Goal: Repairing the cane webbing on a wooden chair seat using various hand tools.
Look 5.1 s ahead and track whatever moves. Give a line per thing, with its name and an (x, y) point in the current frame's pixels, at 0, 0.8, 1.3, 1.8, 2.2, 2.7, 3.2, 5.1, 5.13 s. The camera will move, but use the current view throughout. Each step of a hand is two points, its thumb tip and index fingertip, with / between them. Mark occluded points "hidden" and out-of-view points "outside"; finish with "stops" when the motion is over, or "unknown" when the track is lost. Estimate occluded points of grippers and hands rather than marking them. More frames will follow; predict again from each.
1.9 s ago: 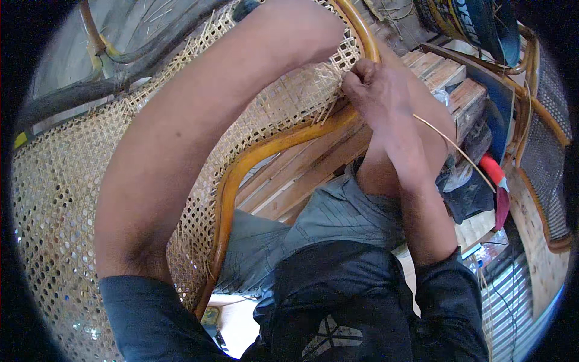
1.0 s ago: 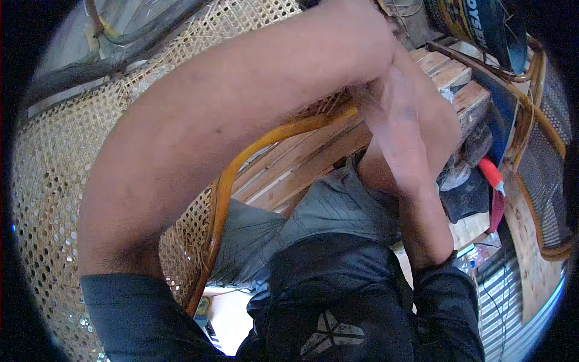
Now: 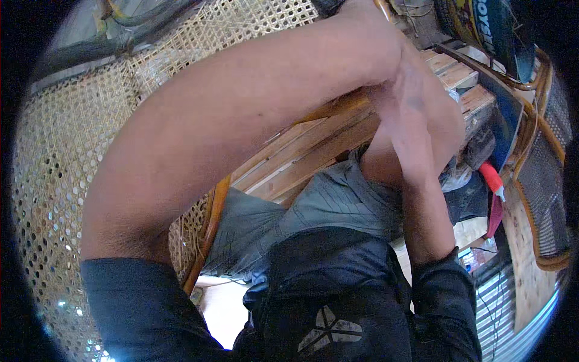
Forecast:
thin cane strand: hidden hidden hidden hidden hidden hidden (363, 68) (387, 155) (388, 159)
left hand: (345, 54)/(332, 35) (330, 40)/(331, 33) (326, 36)/(326, 34) (341, 35)/(341, 30) (343, 32)/(342, 27) (326, 30)/(324, 25) (262, 12)/(236, 6) (315, 28)/(317, 25) (315, 27)/(318, 24)
right hand: (365, 67)/(370, 71) (371, 62)/(376, 66) (365, 69)/(371, 70) (364, 63)/(370, 61) (366, 63)/(376, 69) (359, 55)/(359, 50) (360, 50)/(364, 46) (356, 40)/(352, 39) (356, 41)/(354, 41)

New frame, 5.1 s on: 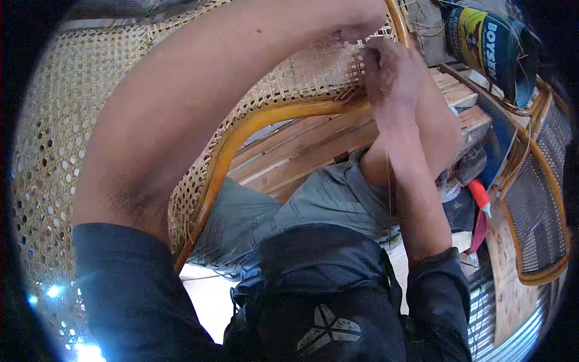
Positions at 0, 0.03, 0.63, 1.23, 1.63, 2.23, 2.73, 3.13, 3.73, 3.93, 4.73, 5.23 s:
black-handled knife: hidden hidden hidden hidden (277, 34) (312, 28) (308, 26) (237, 2) outside (157, 6) (222, 156) (241, 156)
thin cane strand: (388, 158) (389, 162) (386, 153) (384, 144) (369, 63) (380, 60) (375, 58) (339, 40) (301, 25) (315, 30) (347, 31) (347, 31)
thin metal awl: hidden hidden hidden hidden hidden hidden hidden hidden hidden hidden (431, 172) (462, 197)
left hand: (338, 30)/(339, 28) (338, 29)/(339, 28) (346, 33)/(347, 28) (321, 17)/(312, 1) outside outside outside outside outside outside (237, 99)/(237, 111) (249, 101)/(249, 113)
right hand: (373, 48)/(370, 46) (373, 49)/(371, 48) (364, 61)/(371, 62) (365, 47)/(374, 42) (401, 91)/(408, 89) (411, 67)/(415, 65) (404, 76)/(414, 81) (416, 56)/(406, 69) (398, 61)/(402, 60) (423, 76)/(426, 76) (427, 174)/(427, 174) (479, 191)/(480, 184)

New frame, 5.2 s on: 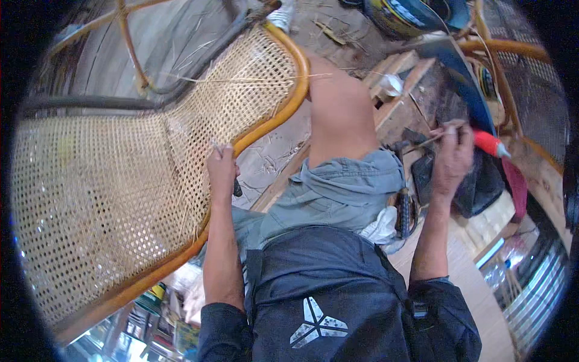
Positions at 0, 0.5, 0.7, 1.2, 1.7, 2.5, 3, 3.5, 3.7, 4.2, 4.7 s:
black-handled knife: (235, 185) (255, 126) (265, 100) (266, 104) (271, 105) hidden hidden (271, 111) (271, 111) (265, 101) (267, 98)
thin cane strand: (244, 81) (231, 78) (224, 77) (230, 78) (224, 79) (246, 76) (241, 71) (237, 73) (236, 73) (236, 62) (239, 55)
thin metal awl: (427, 141) (339, 45) (312, 55) (302, 56) hidden hidden (398, 157) stops
left hand: (229, 146)/(234, 154) (294, 73)/(291, 71) (275, 68)/(277, 75) (275, 69)/(276, 77) (278, 71)/(281, 77) (302, 73)/(304, 72) (293, 82)/(297, 79) (291, 74)/(292, 77) (288, 74)/(290, 77) (274, 73)/(275, 78) (275, 74)/(276, 79)
right hand: (450, 126)/(448, 120) outside outside/(325, 9) outside/(305, 12) (257, 32)/(268, 53) (390, 110)/(395, 115) (425, 118)/(427, 113) (422, 112)/(422, 108) (412, 109)/(413, 104) (342, 65)/(343, 65) (342, 88)/(343, 90)

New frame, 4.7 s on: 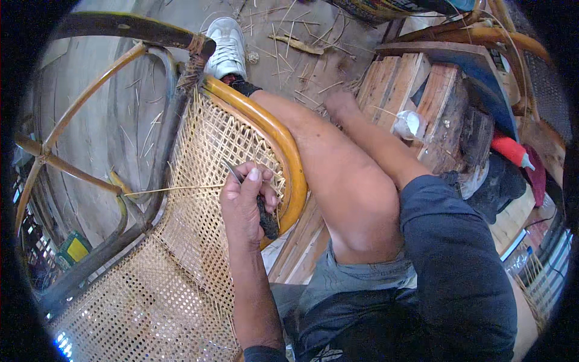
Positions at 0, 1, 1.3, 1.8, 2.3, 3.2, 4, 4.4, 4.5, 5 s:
black-handled knife: (259, 206) (267, 206) (270, 210) (267, 205) (268, 207) (270, 194) stops
thin cane strand: (197, 187) (201, 195) (200, 196) (198, 196) (200, 198) (199, 198) (203, 199) stops
small glue applicator stick: hidden (354, 58) (407, 79) (428, 109) (414, 112) (328, 95) (286, 104) (284, 106) (284, 110) (291, 106)
left hand: (254, 168)/(257, 168) (266, 156)/(269, 160) (265, 156)/(269, 157) (264, 156)/(267, 156) (265, 158)/(268, 158) (264, 147)/(266, 141) (269, 148)/(272, 143) (270, 150)/(270, 137) stops
right hand: (330, 105)/(332, 105) (364, 72)/(365, 66) (422, 93)/(421, 86) (439, 112)/(439, 107) (423, 111)/(424, 108) (352, 96)/(346, 93) (304, 106)/(298, 100) (302, 107)/(297, 98) (300, 112)/(295, 102) (304, 109)/(299, 104)

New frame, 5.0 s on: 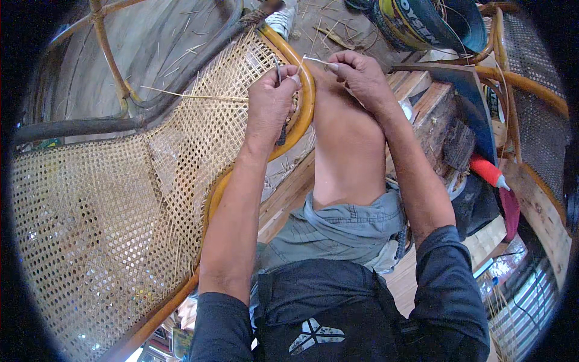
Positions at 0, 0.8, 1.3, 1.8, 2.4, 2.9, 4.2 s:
black-handled knife: (281, 119) (281, 118) (282, 119) (282, 119) (283, 102) (284, 88) (291, 90)
small glue applicator stick: (321, 62) (323, 59) (323, 61) (319, 64) (401, 71) (419, 128) (422, 135)
left hand: (299, 78)/(298, 72) (298, 79)/(299, 71) (300, 80)/(300, 70) (297, 79)/(300, 71) (301, 82)/(304, 78) (299, 91)/(304, 89) (284, 96)/(275, 95)
right hand: (331, 66)/(327, 64) (330, 64)/(328, 62) (331, 70)/(330, 65) (330, 72)/(330, 66) (407, 87)/(403, 85) (426, 139)/(426, 135) (432, 141)/(437, 137)

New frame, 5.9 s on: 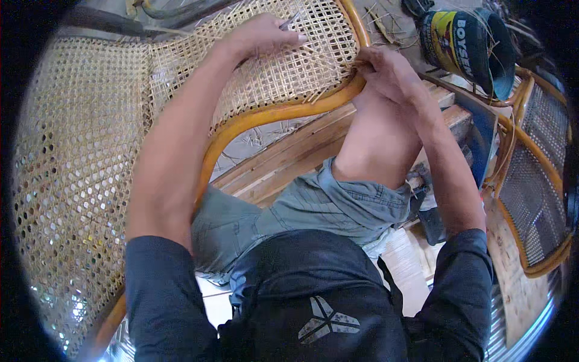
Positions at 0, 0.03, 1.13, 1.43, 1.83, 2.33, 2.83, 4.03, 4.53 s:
black-handled knife: (282, 27) (283, 27) (230, 56) (233, 51) (175, 58) (231, 61) (284, 72) (297, 39) (299, 40)
thin cane strand: (303, 47) (302, 48) (281, 39) (275, 35) (259, 28) (277, 35) (243, 34) (306, 58) (311, 56)
thin metal awl: (402, 180) (402, 180) (402, 180) (402, 180) (402, 180) (418, 129) (431, 27) (369, 54) (362, 57)
left hand: (305, 43)/(284, 44) (306, 44)/(284, 44) (267, 27)/(249, 39) (269, 27)/(249, 39) (218, 1)/(203, 10) (254, 93)/(245, 92) (307, 35)/(299, 47) (304, 39)/(289, 43) (306, 43)/(290, 45)
right hand: (357, 62)/(350, 57) (357, 64)/(350, 59) (353, 59)/(354, 58) (431, 56)/(425, 57) (441, 176)/(439, 172) (416, 191)/(421, 181) (474, 15)/(460, 7) (420, 11)/(398, 17) (374, 18)/(363, 21)

